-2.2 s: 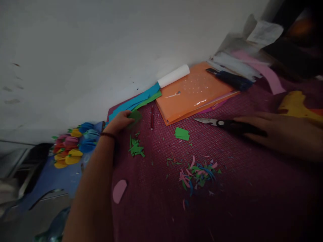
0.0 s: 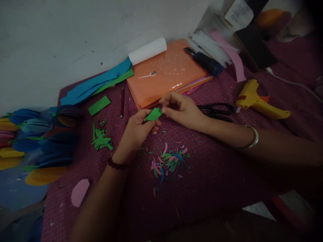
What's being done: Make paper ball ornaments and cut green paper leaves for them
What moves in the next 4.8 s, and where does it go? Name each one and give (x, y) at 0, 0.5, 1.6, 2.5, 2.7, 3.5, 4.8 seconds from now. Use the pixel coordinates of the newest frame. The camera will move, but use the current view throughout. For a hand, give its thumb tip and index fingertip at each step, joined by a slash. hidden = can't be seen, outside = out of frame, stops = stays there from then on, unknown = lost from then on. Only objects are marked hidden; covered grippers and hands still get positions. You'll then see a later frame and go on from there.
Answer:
small green paper leaf piece: (153, 115) (157, 113) (157, 115) (159, 117) (159, 117) (163, 120) (164, 121)
left hand: (157, 123)/(159, 118) (155, 116)/(158, 116) (159, 118)/(154, 117) (156, 123)/(151, 126) (154, 125)/(151, 125) (157, 123)/(144, 130) (161, 125)/(165, 127)
right hand: (162, 111)/(163, 108) (163, 108)/(166, 109) (159, 117)/(162, 114) (166, 114)/(168, 114) (166, 117)/(169, 117) (163, 110)/(165, 119) (166, 99)/(170, 129)

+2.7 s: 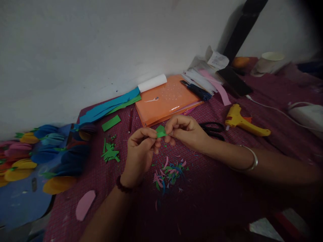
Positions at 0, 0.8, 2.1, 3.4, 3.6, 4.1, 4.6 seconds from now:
black-handled scissors: (205, 128) (205, 128) (205, 128) (198, 128) (198, 128) (198, 127) (178, 142)
small green paper leaf piece: (161, 133) (164, 135) (165, 136) (146, 129) (146, 129) (143, 127) (142, 127)
left hand: (157, 139)/(155, 138) (160, 137)/(150, 142) (163, 140)/(166, 141) (150, 130)/(145, 134) (150, 130)/(145, 134) (144, 128)/(140, 133) (143, 126)/(139, 131)
right hand: (166, 133)/(168, 133) (163, 128)/(165, 134) (166, 120)/(170, 143) (209, 131)/(203, 125) (210, 133)/(202, 125) (200, 140)/(194, 125) (187, 155)/(166, 141)

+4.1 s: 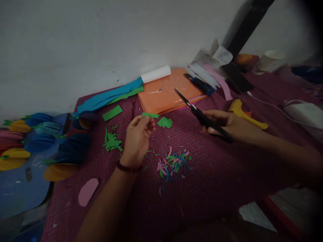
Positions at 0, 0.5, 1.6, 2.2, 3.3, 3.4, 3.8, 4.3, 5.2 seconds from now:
black-handled scissors: (203, 118) (184, 131) (180, 133) (180, 132) (181, 132) (181, 131) stops
small green paper leaf piece: (150, 116) (150, 115) (152, 116) (152, 116) (157, 119) (157, 118) (157, 118) (158, 119) (158, 122)
left hand: (151, 116)/(147, 121) (151, 114)/(146, 119) (155, 116)/(151, 121) (154, 116)/(152, 122) (163, 121)/(161, 125) (163, 120)/(160, 124) (162, 120)/(160, 124) (162, 121)/(160, 125) (162, 124)/(159, 127)
right hand: (206, 129)/(199, 116) (197, 141)/(172, 130) (189, 142)/(171, 129) (188, 142)/(171, 129) (184, 143)/(170, 128) (185, 143)/(171, 129) (186, 143)/(172, 130) (186, 143)/(172, 130) (188, 143)/(174, 131)

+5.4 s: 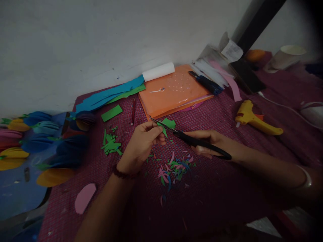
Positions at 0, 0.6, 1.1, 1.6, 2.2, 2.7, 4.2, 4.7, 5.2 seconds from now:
black-handled scissors: (188, 138) (190, 139) (191, 138) (190, 138) (196, 113) stops
small green paper leaf piece: (160, 126) (160, 128) (160, 128) (161, 128) (165, 127) (172, 131) (172, 131) (165, 126) (138, 137)
left hand: (165, 129)/(162, 132) (164, 130)/(161, 134) (165, 131)/(161, 135) (165, 132)/(160, 135) (170, 131)/(166, 132) (179, 136)/(175, 133) (166, 123)/(171, 132) (170, 127)/(165, 131) (140, 133)/(136, 138)
right hand: (194, 150)/(178, 136) (195, 149)/(178, 137) (196, 149)/(179, 137) (195, 150)/(179, 136) (204, 120)/(197, 108) (185, 136)/(182, 144) (178, 135)/(180, 138) (177, 138)/(180, 142) (186, 122)/(185, 124)

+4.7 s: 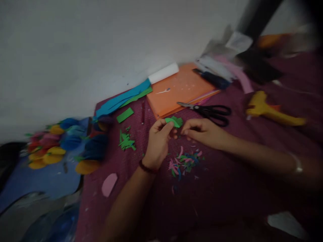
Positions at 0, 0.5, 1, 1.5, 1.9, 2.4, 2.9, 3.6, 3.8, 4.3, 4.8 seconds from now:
small green paper leaf piece: (171, 122) (148, 133) (163, 133) stops
small green paper piece: (178, 122) (178, 122) (178, 122) (177, 121) (180, 122) (184, 131) (185, 125) (188, 115) (184, 120) (184, 121) (182, 119)
small green paper piece: hidden (175, 121) (175, 121) (176, 121) (178, 123) (182, 132) (181, 125) (175, 120) (182, 121) (183, 123) (181, 120)
left hand: (175, 122)/(170, 126) (148, 129)/(145, 134) (160, 126)/(158, 127) (175, 125)/(177, 121) (179, 126)/(180, 126) (189, 140)/(184, 134) (181, 127)/(177, 133) (173, 125)/(174, 130) (177, 128)/(178, 132) (177, 127)/(181, 130) (175, 126)/(178, 132)
right hand: (182, 132)/(185, 135) (191, 118)/(190, 119) (188, 124)/(186, 127) (189, 123)/(187, 126) (188, 121)/(187, 123) (187, 127)/(190, 129) (187, 119)/(189, 125) (189, 117)/(191, 117) (186, 122)/(192, 123) (186, 122)/(193, 124) (187, 124)/(188, 112)

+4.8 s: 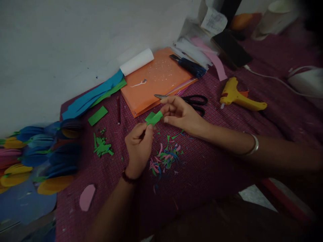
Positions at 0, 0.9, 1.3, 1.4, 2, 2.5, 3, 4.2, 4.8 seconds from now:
small green paper piece: (156, 118) (159, 133) (157, 127) (158, 128) (158, 125) (157, 125) (162, 108) (158, 127) (158, 129)
small green paper piece: (155, 120) (158, 134) (156, 127) (157, 129) (154, 126) (153, 126) (144, 116) (153, 123) (153, 123)
left hand: (151, 126)/(156, 131) (155, 126)/(158, 141) (152, 128)/(153, 136) (155, 129)/(155, 138) (156, 127)/(153, 130) (156, 127)/(154, 125) (144, 118)/(140, 110) (155, 131)/(152, 132) (158, 128)/(147, 132)
right hand: (163, 122)/(163, 109) (165, 129)/(161, 135) (161, 119)/(162, 121) (160, 127)/(163, 126) (160, 124)/(162, 127) (160, 126)/(161, 128) (166, 108)/(170, 110) (163, 126)/(166, 125) (164, 130)/(166, 130)

